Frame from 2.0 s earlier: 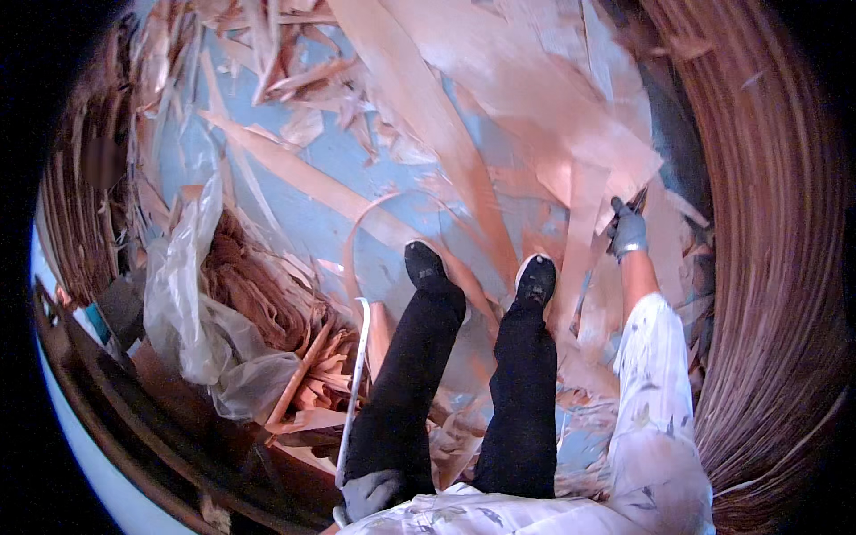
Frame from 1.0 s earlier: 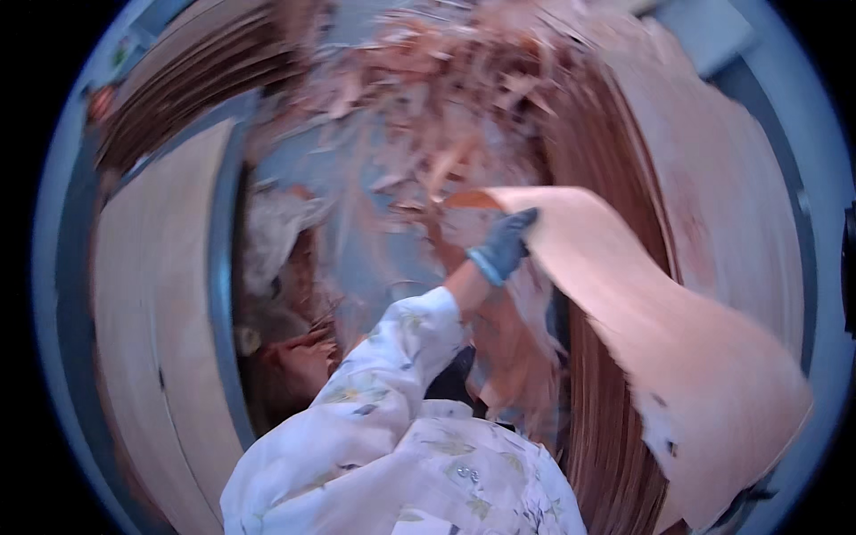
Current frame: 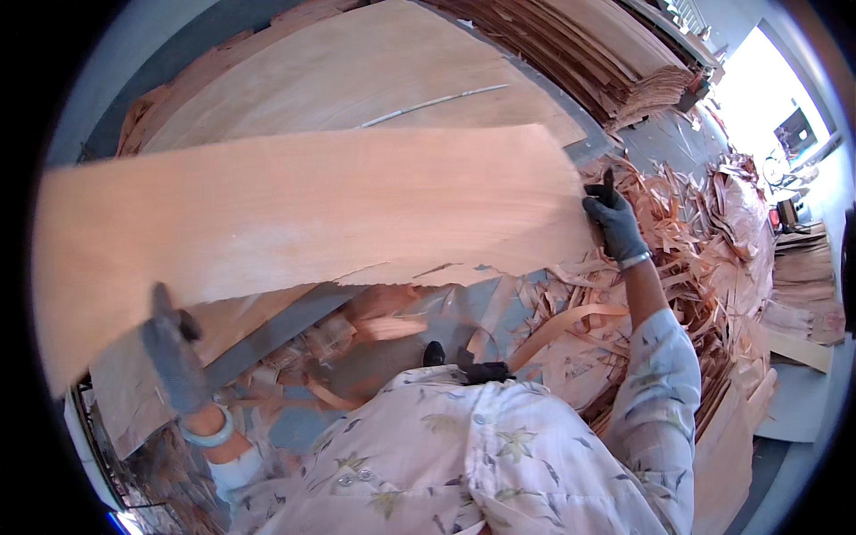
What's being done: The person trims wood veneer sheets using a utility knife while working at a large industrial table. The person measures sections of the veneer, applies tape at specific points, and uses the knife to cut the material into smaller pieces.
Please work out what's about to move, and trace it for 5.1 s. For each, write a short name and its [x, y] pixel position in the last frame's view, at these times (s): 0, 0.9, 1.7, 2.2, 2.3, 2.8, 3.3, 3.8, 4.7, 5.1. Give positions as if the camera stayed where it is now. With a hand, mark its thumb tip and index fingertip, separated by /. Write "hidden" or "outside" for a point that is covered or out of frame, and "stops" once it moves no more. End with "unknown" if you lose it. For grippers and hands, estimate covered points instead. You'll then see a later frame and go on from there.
wide veneer sheet: [334, 207] [431, 270] [455, 246] [431, 245] [437, 242] [411, 253] [397, 247] [421, 238] [438, 244] [438, 244]
black utility knife: [607, 185] [592, 133] [584, 134] [586, 140] [592, 142] [589, 143] [563, 152] [607, 148] [379, 206] [238, 330]
left hand: [170, 314]/[166, 288] [404, 466]/[408, 461] [358, 332]/[363, 333] [332, 298]/[341, 297] [330, 290]/[339, 288] [350, 312]/[345, 317] [358, 294]/[361, 299] [373, 319]/[356, 317] [271, 356]/[253, 358] [267, 342]/[245, 349]
right hand: [588, 201]/[587, 193] [588, 145]/[584, 137] [577, 149]/[576, 144] [579, 152]/[582, 149] [585, 151]/[586, 150] [585, 148]/[584, 148] [565, 157]/[556, 147] [607, 155]/[601, 147] [396, 206]/[395, 208] [250, 328]/[256, 319]

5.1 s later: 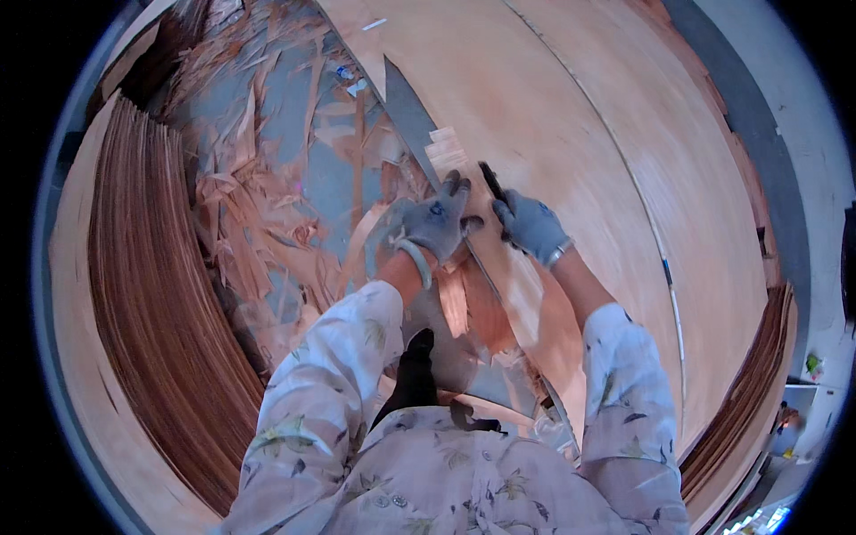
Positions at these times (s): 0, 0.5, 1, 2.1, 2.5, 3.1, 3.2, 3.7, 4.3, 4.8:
black utility knife: [492, 183] [461, 153] [501, 216] [600, 367] [622, 453] [640, 514] [650, 498] [649, 459] [663, 474] [622, 435]
curved veneer offcut: hidden hidden hidden hidden hidden [604, 381] [604, 381] [604, 381] [438, 355] hidden
left hand: [475, 222]/[463, 184] [478, 224]/[464, 179] [477, 220]/[461, 180] [586, 392]/[588, 360] [575, 392]/[577, 361] [573, 383]/[579, 361] [570, 378]/[572, 350] [576, 391]/[583, 368] [565, 389]/[573, 359] [597, 411]/[606, 381]
right hand: [497, 205]/[504, 208] [471, 173]/[480, 171] [510, 239]/[520, 236] [603, 387]/[606, 377] [623, 466]/[625, 461] [636, 523]/[641, 517] [642, 506]/[653, 496] [642, 471]/[651, 461] [650, 497]/[662, 462] [607, 446]/[605, 435]

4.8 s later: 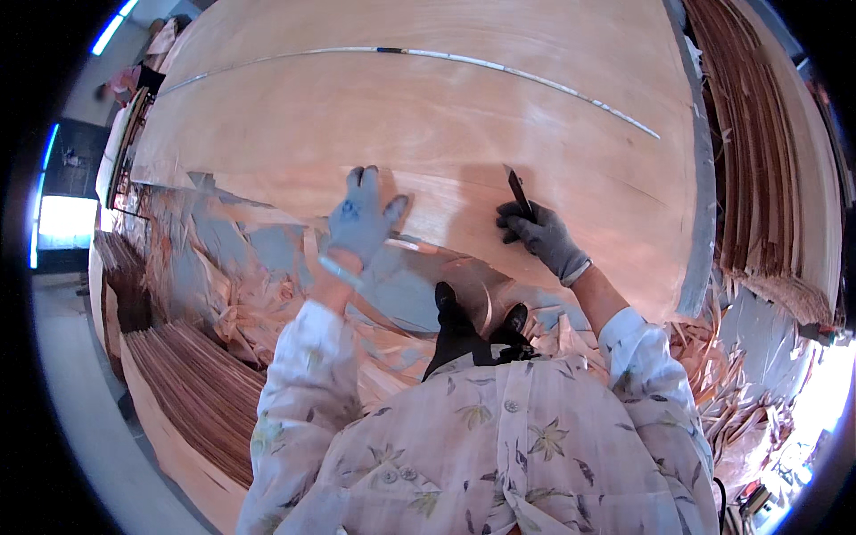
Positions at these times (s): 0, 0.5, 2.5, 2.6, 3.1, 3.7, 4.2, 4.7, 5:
black utility knife: [519, 195] [532, 194] [557, 207] [557, 207] [531, 229] [681, 260] [672, 272] [675, 276] [660, 284]
long white tape strip: [404, 245] [498, 231] [540, 235] [540, 235] [512, 271] [653, 303] [655, 279] [651, 299] [639, 313]
left hand: [405, 200]/[375, 172] [483, 171]/[484, 151] [510, 221]/[511, 190] [508, 220]/[510, 187] [504, 238]/[523, 203] [594, 263]/[613, 241] [646, 282]/[667, 260] stops
right hand: [509, 221]/[501, 214] [517, 220]/[504, 215] [543, 225]/[540, 238] [543, 225]/[540, 238] [513, 265]/[512, 260] [667, 271]/[666, 267] [661, 282]/[662, 287] [662, 286]/[660, 290] [650, 297]/[651, 300]

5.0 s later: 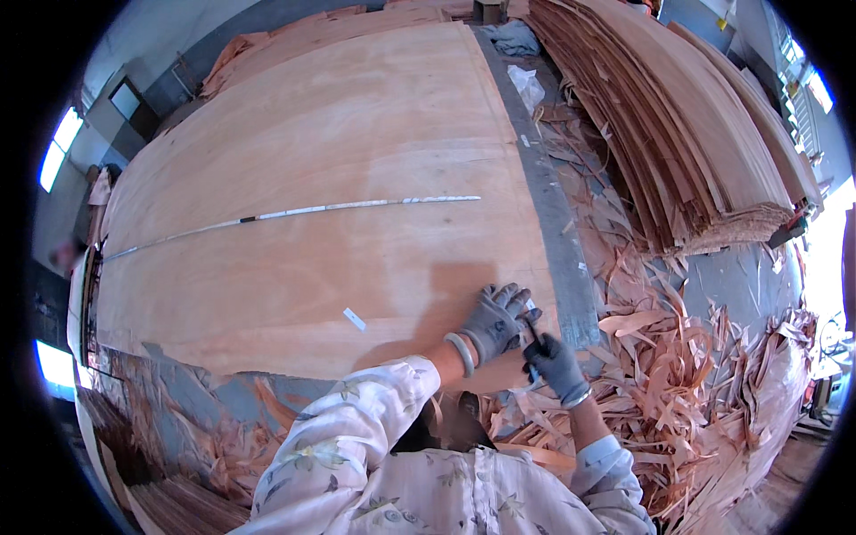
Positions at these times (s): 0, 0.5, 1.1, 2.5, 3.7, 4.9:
black utility knife: [534, 336] [474, 415] [247, 317] [188, 341] [217, 363] [372, 365]
long white tape strip: [534, 368] [403, 368] [272, 351] [205, 357] [209, 399] [349, 415]
left hand: [518, 337]/[533, 313] [416, 377]/[417, 349] [239, 361]/[232, 343] [197, 361]/[189, 343] [209, 407]/[211, 401] [326, 411]/[327, 404]
right hand: [526, 353]/[531, 354] [482, 434]/[478, 428] [253, 336]/[258, 332] [191, 356]/[197, 354] [220, 366]/[225, 359] [393, 370]/[396, 360]

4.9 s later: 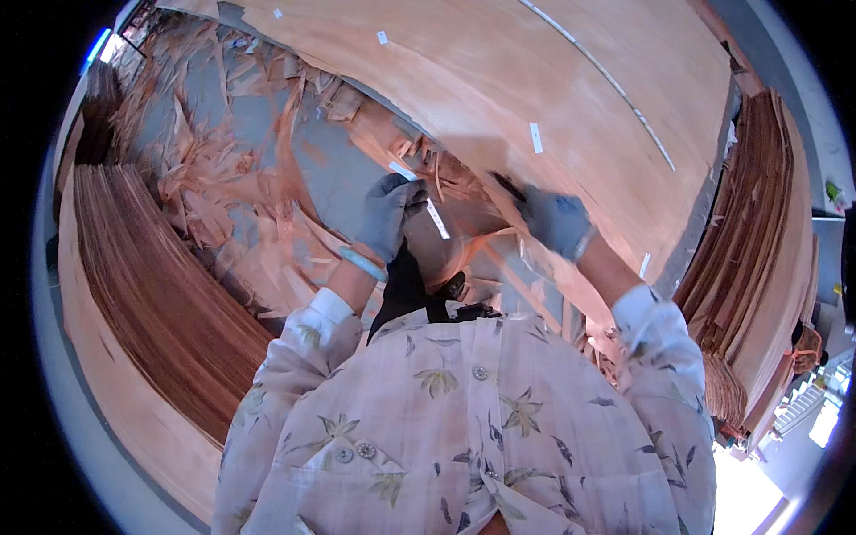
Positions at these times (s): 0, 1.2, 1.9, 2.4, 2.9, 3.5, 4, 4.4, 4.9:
black utility knife: [508, 187] [624, 319] [344, 217] [358, 70] [308, 53] [335, 60] [298, 141] [288, 168] [284, 162]
long white tape strip: [428, 207] [397, 215] [337, 225] [350, 122] [311, 74] [352, 80] [395, 88] [395, 88] hidden
thin ragged veneer trimming: [535, 254] [601, 352] hidden hidden hidden hidden hidden hidden hidden
left hand: [413, 185]/[418, 180] [407, 231]/[403, 223] [314, 231]/[316, 230] [219, 178]/[223, 176] [233, 80]/[240, 82] [196, 150]/[200, 151] [202, 208]/[204, 200] [201, 197]/[201, 189] [202, 196]/[202, 188]
right hand: [527, 210]/[531, 204] [606, 317]/[606, 316] [346, 238]/[342, 227] [338, 95]/[335, 99] [291, 71]/[290, 74] [327, 61]/[329, 70] [254, 180]/[258, 181] [288, 159]/[289, 160] [288, 150]/[290, 153]

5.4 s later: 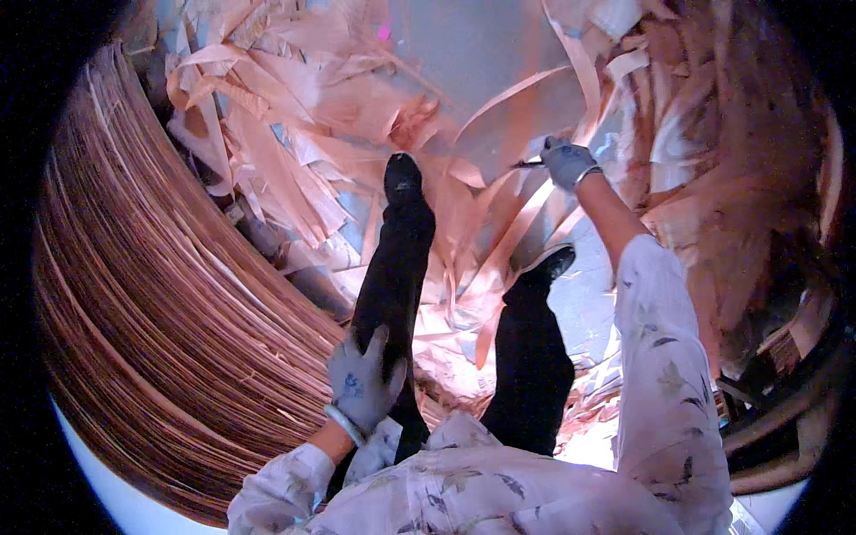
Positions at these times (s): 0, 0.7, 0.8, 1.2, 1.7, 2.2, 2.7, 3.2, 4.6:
black utility knife: [530, 165] hidden hidden [725, 529] [772, 488] [788, 433] [784, 436] [755, 487] [500, 409]
narrow veneer strip with dark knot: [542, 194] hidden hidden hidden hidden hidden hidden [823, 320] hidden
left hand: [399, 366]/[382, 330] outside/[633, 534] unknown

